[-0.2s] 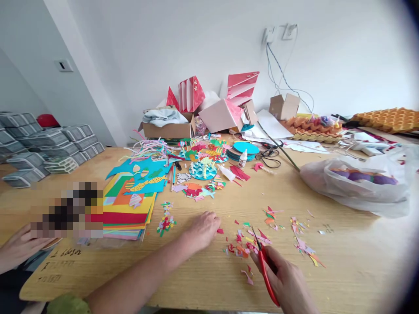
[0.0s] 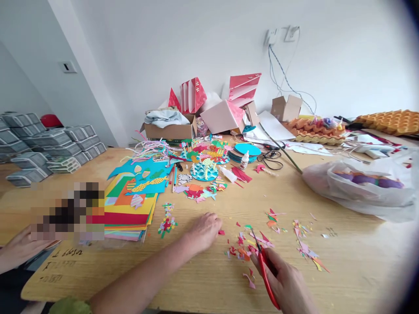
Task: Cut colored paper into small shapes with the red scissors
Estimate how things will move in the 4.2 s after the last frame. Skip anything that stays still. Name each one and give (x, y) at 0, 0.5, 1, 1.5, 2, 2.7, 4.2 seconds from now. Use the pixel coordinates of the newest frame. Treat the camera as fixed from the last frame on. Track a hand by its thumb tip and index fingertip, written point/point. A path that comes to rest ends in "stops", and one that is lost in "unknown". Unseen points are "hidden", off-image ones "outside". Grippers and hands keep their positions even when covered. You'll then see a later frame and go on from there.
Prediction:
red-handled scissors: (264, 267) (252, 235) (242, 230) (230, 265) (226, 263) (224, 264) (232, 262)
red paper strip: (221, 232) (229, 229) (226, 232) (216, 224) (216, 227) (206, 228) (214, 226)
left hand: (216, 231)/(218, 234) (226, 233)/(227, 233) (228, 233)/(225, 238) (217, 226)/(216, 233) (217, 230)/(215, 236) (207, 227)/(207, 233) (216, 225)/(215, 229)
right hand: (252, 255)/(263, 271) (237, 234)/(239, 233) (228, 227)/(234, 229) (220, 259)/(230, 269) (215, 257)/(228, 269) (211, 254)/(222, 270) (220, 249)/(227, 261)

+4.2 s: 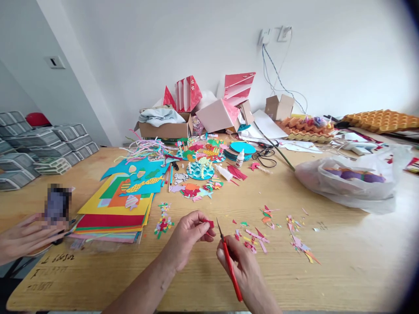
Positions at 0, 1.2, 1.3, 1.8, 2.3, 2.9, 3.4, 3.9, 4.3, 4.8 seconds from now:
red-handled scissors: (228, 259) (230, 265) (230, 265) (230, 265) (232, 267) (247, 263) (243, 253) (238, 242) (234, 233) (234, 232)
red paper strip: (211, 224) (217, 230) (217, 229) (218, 228) (217, 230) (217, 231) (212, 233) (216, 234) (216, 232) (218, 229)
left hand: (213, 224)/(212, 227) (219, 228)/(216, 230) (219, 227)/(215, 230) (224, 233)/(222, 238) (220, 232)/(218, 236) (221, 230)/(216, 234) (211, 233)/(209, 236) (213, 236)/(215, 235) (218, 231)/(214, 235) (219, 229)/(215, 236)
right hand: (217, 247)/(224, 258) (216, 256)/(234, 269) (217, 257)/(233, 270) (217, 256)/(231, 269) (217, 257)/(235, 272) (234, 259)/(243, 272) unknown

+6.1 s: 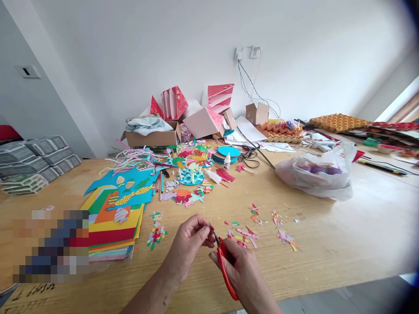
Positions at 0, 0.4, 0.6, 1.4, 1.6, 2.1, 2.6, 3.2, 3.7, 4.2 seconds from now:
red-handled scissors: (223, 263) (230, 262) (238, 252) (230, 232) (235, 230) (226, 259) (224, 259) (227, 261) (234, 252) (227, 238)
red paper strip: (211, 229) (216, 228) (217, 230) (219, 233) (221, 230) (214, 225) (215, 228) (214, 227) (216, 227) (217, 236)
left hand: (212, 228)/(211, 232) (215, 225)/(214, 230) (220, 228)/(215, 230) (221, 236)/(219, 237) (223, 231)/(222, 235) (216, 225)/(214, 229) (220, 229)/(217, 233) (216, 226)/(214, 231) (218, 228)/(216, 232) (215, 237)/(215, 241)
right hand: (211, 253)/(227, 265) (218, 255)/(233, 266) (228, 248)/(236, 255) (224, 231)/(226, 233) (223, 227)/(228, 230) (217, 249)/(225, 259) (214, 248)/(225, 260) (217, 252)/(233, 265) (221, 244)/(227, 250) (221, 237)/(222, 239)

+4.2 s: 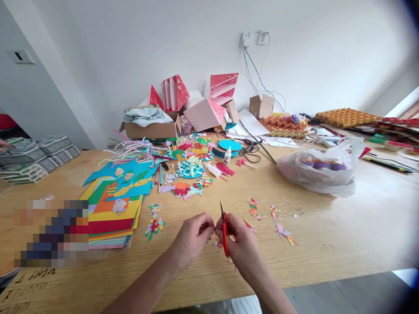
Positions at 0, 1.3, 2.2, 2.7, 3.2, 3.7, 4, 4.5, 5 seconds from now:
red-handled scissors: (225, 231) (236, 239) (255, 247) (261, 254) (256, 253) (228, 235) (227, 231) (227, 240) (222, 253)
red paper strip: (214, 229) (188, 217) (151, 221) hidden hidden hidden hidden hidden hidden
small red paper square: hidden (197, 230) (197, 230) (200, 229) (203, 229) (214, 229) (214, 227) (210, 220) (213, 221)
left hand: (212, 229)/(212, 234) (186, 219)/(185, 221) (150, 223)/(154, 226) (199, 231)/(202, 230) (203, 233)/(207, 237) (213, 234)/(213, 227) (212, 232)/(215, 225) (214, 223)/(213, 226) (215, 222)/(216, 226)
right hand: (218, 230)/(219, 232) (228, 234)/(235, 243) (246, 245)/(251, 252) (249, 247)/(254, 258) (240, 246)/(244, 252) (214, 233)/(220, 234) (216, 229)/(219, 231) (217, 230)/(220, 237) (212, 242)/(222, 251)

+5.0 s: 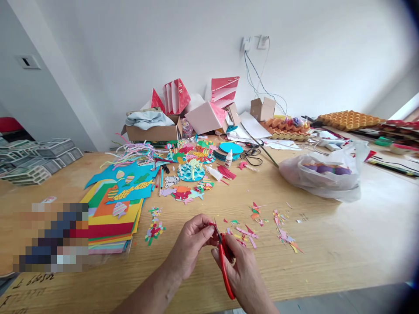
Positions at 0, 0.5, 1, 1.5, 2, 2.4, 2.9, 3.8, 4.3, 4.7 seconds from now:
red-handled scissors: (223, 260) (225, 264) (228, 268) (227, 269) (230, 269) (230, 267) (229, 269) (230, 268) (231, 242) (219, 240)
small red paper square: (214, 227) (217, 230) (216, 231) (217, 234) (217, 234) (216, 231) (218, 232) (218, 234) (219, 241) (219, 238)
left hand: (216, 229)/(216, 232) (220, 231)/(219, 235) (218, 231)/(216, 235) (220, 234)/(218, 238) (220, 232)/(216, 236) (217, 230)/(215, 234) (219, 234)/(217, 237) (220, 235)/(216, 235) (217, 241)/(217, 243) (212, 243)/(219, 246)
right hand: (213, 249)/(223, 259) (216, 252)/(228, 266) (216, 257)/(232, 271) (216, 257)/(232, 270) (219, 258)/(236, 274) (219, 257)/(234, 271) (218, 258)/(232, 269) (220, 258)/(236, 274) (225, 243)/(226, 244) (221, 240)/(221, 245)

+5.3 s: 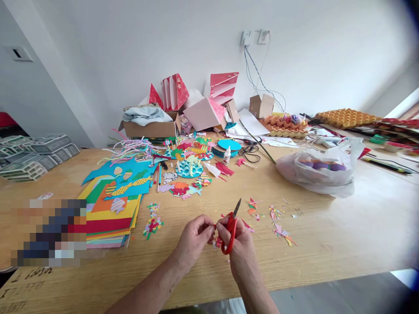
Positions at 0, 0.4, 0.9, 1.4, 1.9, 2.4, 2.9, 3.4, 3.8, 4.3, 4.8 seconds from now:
red-handled scissors: (231, 229) (221, 256) (220, 256) (223, 255) (224, 233) (223, 229) (226, 241) (219, 254) (220, 256) (221, 256) (228, 232)
small red paper square: (215, 227) (211, 222) (211, 224) (209, 224) (208, 226) (210, 230) (209, 226) (210, 224) (210, 225) (207, 224) (204, 225)
left hand: (220, 227)/(216, 233) (213, 223)/(212, 228) (215, 225)/(213, 230) (211, 223)/(209, 228) (210, 225)/(208, 230) (209, 228)/(209, 235) (211, 227)/(210, 233) (213, 225)/(212, 230) (213, 226)/(212, 231) (210, 223)/(209, 229) (205, 224)/(205, 230)
right hand: (220, 223)/(223, 227) (211, 245)/(220, 255) (211, 246)/(223, 257) (213, 247)/(228, 258) (213, 233)/(217, 234) (215, 229)/(217, 230) (215, 233)/(219, 241) (208, 244)/(219, 255) (210, 248)/(225, 259) (210, 249)/(228, 260) (213, 235)/(218, 235)

